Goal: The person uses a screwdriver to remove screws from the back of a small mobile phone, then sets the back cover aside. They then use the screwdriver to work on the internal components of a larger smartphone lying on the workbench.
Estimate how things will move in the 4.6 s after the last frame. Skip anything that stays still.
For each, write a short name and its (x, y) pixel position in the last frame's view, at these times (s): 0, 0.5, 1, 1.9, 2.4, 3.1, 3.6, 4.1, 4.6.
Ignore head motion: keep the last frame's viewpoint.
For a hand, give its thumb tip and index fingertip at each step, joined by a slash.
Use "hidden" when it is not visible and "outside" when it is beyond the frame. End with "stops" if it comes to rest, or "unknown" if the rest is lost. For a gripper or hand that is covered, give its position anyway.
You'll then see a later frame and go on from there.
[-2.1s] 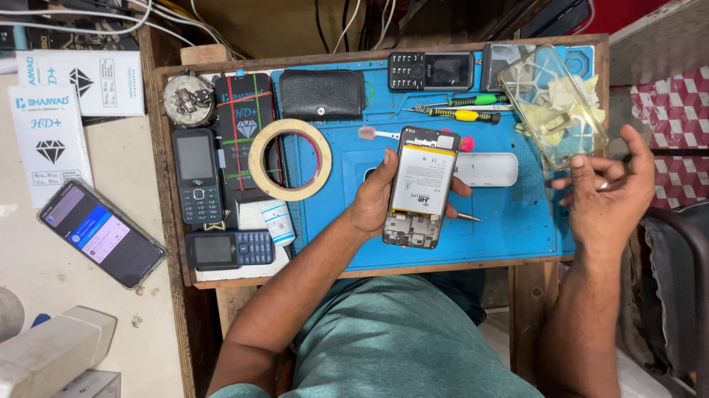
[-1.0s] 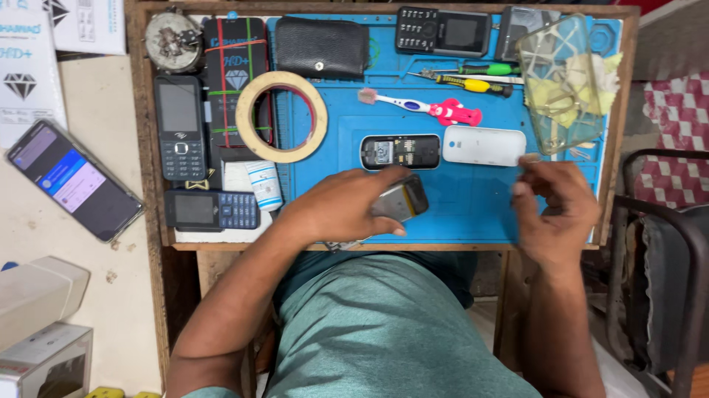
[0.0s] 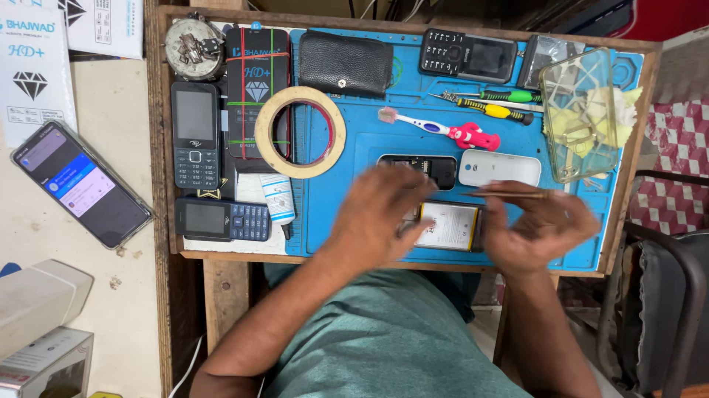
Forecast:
copper-colored precision screwdriver: (510, 195) (437, 180) (422, 185) (401, 195) (403, 193) (404, 188) (404, 191) (441, 156) (447, 158)
small black phone with back removed: (419, 170) (409, 169) (407, 170) (404, 175) (405, 177) (408, 175) (406, 174) (404, 177) (408, 173)
left hand: (431, 225)/(434, 185) (396, 193)/(403, 151) (396, 195)/(405, 141) (387, 197)/(398, 139) (388, 198)/(394, 139) (388, 197)/(393, 141) (391, 198)/(395, 142) (393, 200)/(400, 149) (397, 197)/(405, 144)
right hand: (490, 195)/(552, 191) (433, 190)/(471, 178) (414, 195)/(443, 183) (406, 201)/(430, 190) (406, 196)/(435, 185) (406, 192)/(429, 182) (405, 197)/(427, 187) (432, 159)/(468, 150) (435, 161)/(466, 149)

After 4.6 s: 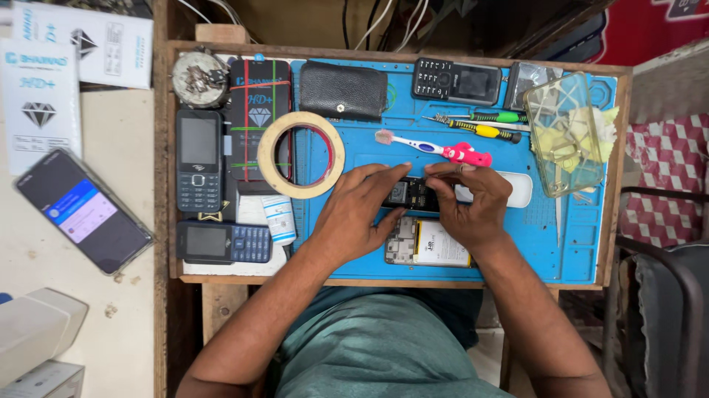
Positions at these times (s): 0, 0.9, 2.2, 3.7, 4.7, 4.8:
copper-colored precision screwdriver: (448, 175) (467, 190) (449, 185) (450, 202) stops
small black phone with back removed: (409, 192) (423, 225) stops
left hand: (401, 215)/(407, 164) (412, 263)/(420, 226) (369, 291)/(381, 282) (448, 105)/(420, 49) (415, 249)/(429, 200) (414, 245)/(423, 196)
right hand: (435, 180)/(464, 167) (454, 199)/(490, 188) (440, 190)/(477, 174) (437, 206)/(465, 195) (432, 204)/(462, 198) (431, 205)/(464, 200)

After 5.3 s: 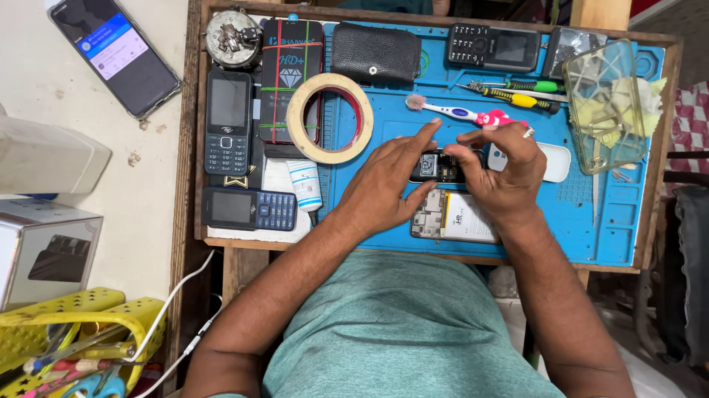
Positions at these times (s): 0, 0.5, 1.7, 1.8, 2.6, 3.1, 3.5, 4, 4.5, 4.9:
copper-colored precision screwdriver: (472, 140) (466, 135) (462, 145) (462, 145) (454, 157) (456, 162) (456, 159) (457, 151) (455, 152) (530, 148)
roll of masking tape: (330, 118) (330, 118) (330, 118) (330, 118) (327, 132) (296, 123) (221, 128) (206, 130) stops
left hand: (432, 189)/(432, 118) (425, 187)/(427, 119) (424, 198)/(427, 129) (417, 197)/(428, 133) (351, 190)/(297, 108) (325, 176)/(221, 92) (254, 149)/(134, 100) (243, 150)/(122, 80) (430, 200)/(433, 143) (430, 202)/(431, 150)
right hand: (448, 150)/(482, 127) (445, 146)/(476, 125) (444, 152)/(477, 141) (449, 153)/(479, 142) (445, 167)/(476, 153) (441, 170)/(471, 152) (443, 168)/(470, 153) (451, 160)/(473, 139) (439, 157)/(468, 140) (502, 143)/(571, 140)

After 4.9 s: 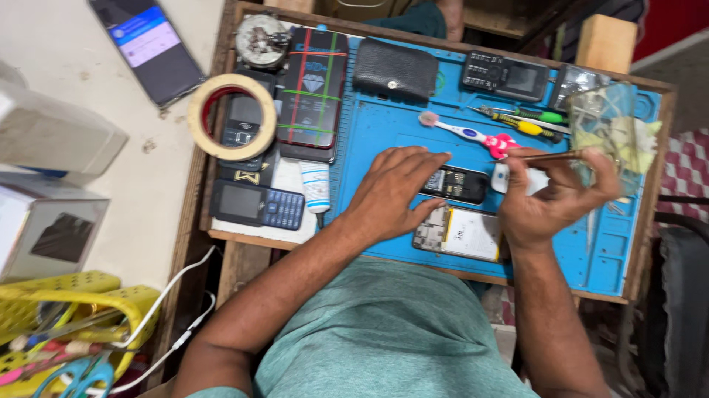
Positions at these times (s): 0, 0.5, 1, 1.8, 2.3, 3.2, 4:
copper-colored precision screwdriver: (539, 157) (620, 189) (535, 190) (530, 192) (524, 187) (493, 182) (523, 169)
small black phone with back removed: (450, 184) (438, 174) (436, 172) (437, 172) (437, 172) (436, 189) (433, 191)
left hand: (440, 203)/(446, 153) (438, 192)/(437, 148) (432, 189)/(438, 146) (427, 188)/(436, 150) (420, 189)/(437, 152) (426, 204)/(445, 179) (420, 205)/(433, 182)
right hand: (513, 152)/(579, 151) (616, 189)/(663, 168) (525, 191)/(525, 181) (532, 195)/(528, 187) (526, 191)/(530, 185) (481, 181)/(480, 177) (521, 179)/(510, 169)

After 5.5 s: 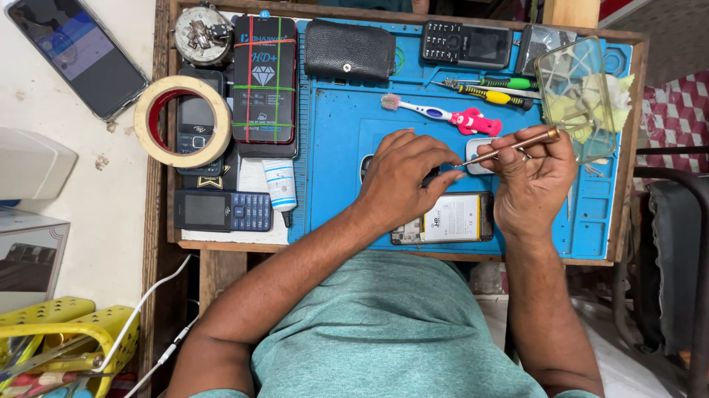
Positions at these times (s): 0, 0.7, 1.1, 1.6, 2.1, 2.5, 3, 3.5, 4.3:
copper-colored precision screwdriver: (508, 148) (504, 156) (505, 162) (502, 165) (489, 173) (490, 170) (498, 174) (502, 171) (506, 176)
small black phone with back removed: (399, 170) (400, 169) (400, 167) (402, 168) (405, 172) (406, 177) (411, 184) (412, 182) (408, 175)
right hand: (505, 148)/(522, 134) (493, 157)/(516, 147) (490, 162)/(511, 153) (488, 165)/(511, 159) (475, 172)/(489, 163) (476, 173)/(509, 161) (483, 174)/(519, 165) (490, 172)/(526, 161) (479, 179)/(545, 174)

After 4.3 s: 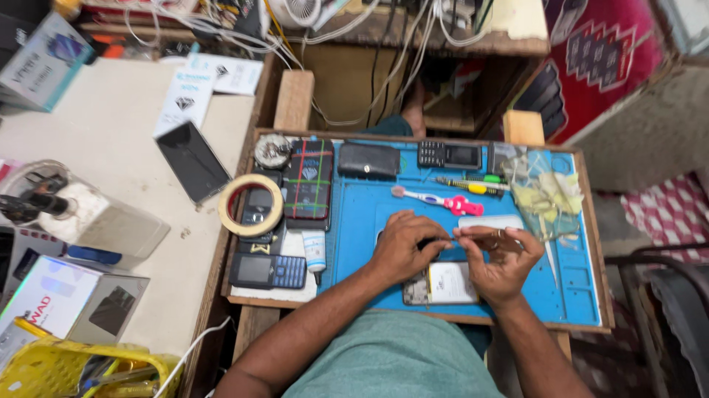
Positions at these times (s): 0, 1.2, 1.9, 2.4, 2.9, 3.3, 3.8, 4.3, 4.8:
copper-colored precision screwdriver: (481, 235) (480, 237) (477, 236) (478, 236) (477, 236) (469, 230) (463, 229) (460, 228) (455, 227)
left hand: (449, 247)/(446, 242) (451, 245)/(449, 236) (451, 248)/(448, 235) (449, 246)/(447, 240) (446, 263)/(443, 221) (432, 261)/(433, 231) stops
right hand: (463, 241)/(506, 229) (464, 242)/(500, 237) (465, 240)/(501, 236) (466, 241)/(501, 236) (467, 239)/(502, 234) (460, 235)/(489, 226) (457, 233)/(483, 222) (453, 234)/(476, 223) (448, 232)/(468, 220)

